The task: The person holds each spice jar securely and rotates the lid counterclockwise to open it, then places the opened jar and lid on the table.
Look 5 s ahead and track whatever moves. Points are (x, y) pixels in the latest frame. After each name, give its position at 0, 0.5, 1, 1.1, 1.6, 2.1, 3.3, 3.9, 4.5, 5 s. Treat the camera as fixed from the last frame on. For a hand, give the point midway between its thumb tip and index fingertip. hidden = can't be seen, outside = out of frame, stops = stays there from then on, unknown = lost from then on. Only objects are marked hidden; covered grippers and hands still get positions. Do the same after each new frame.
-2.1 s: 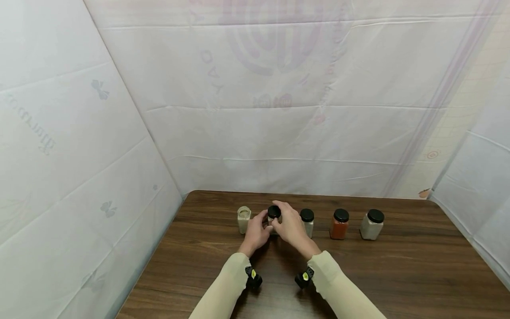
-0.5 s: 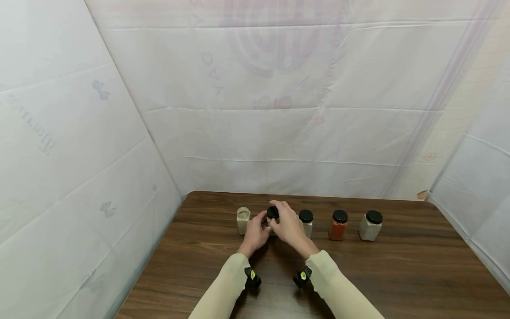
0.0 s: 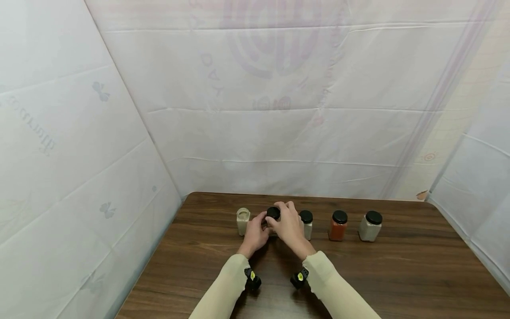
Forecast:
black jar lid with white lining: (273, 213) (272, 213) (273, 213) (273, 213) (272, 212) (273, 212) (273, 212) (275, 210) (278, 212) (284, 215)
right hand: (263, 211) (263, 211) (263, 210) (263, 210) (263, 211) (263, 209) (263, 210) (265, 209) (268, 211) (272, 216)

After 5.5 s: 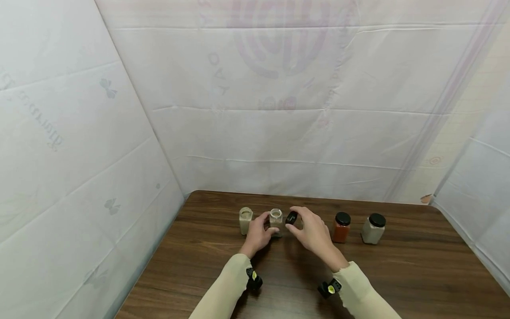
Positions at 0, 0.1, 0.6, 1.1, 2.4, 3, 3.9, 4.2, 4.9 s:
black jar lid with white lining: (292, 218) (293, 219) (297, 225) (295, 229) (283, 243) (279, 249) (275, 253) stops
right hand: (281, 218) (283, 219) (288, 225) (287, 229) (276, 244) (271, 251) (267, 255) stops

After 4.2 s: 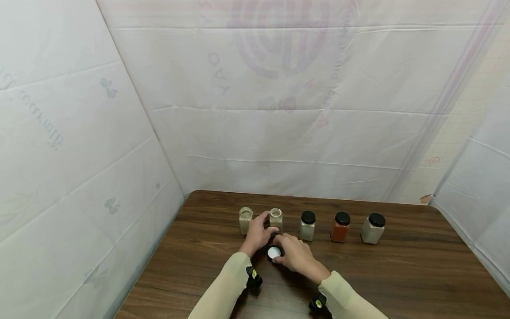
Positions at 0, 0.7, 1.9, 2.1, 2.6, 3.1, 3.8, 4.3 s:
right hand: (267, 255) (265, 256) (264, 257) (265, 257) (266, 255) (273, 251) (278, 245) (283, 240)

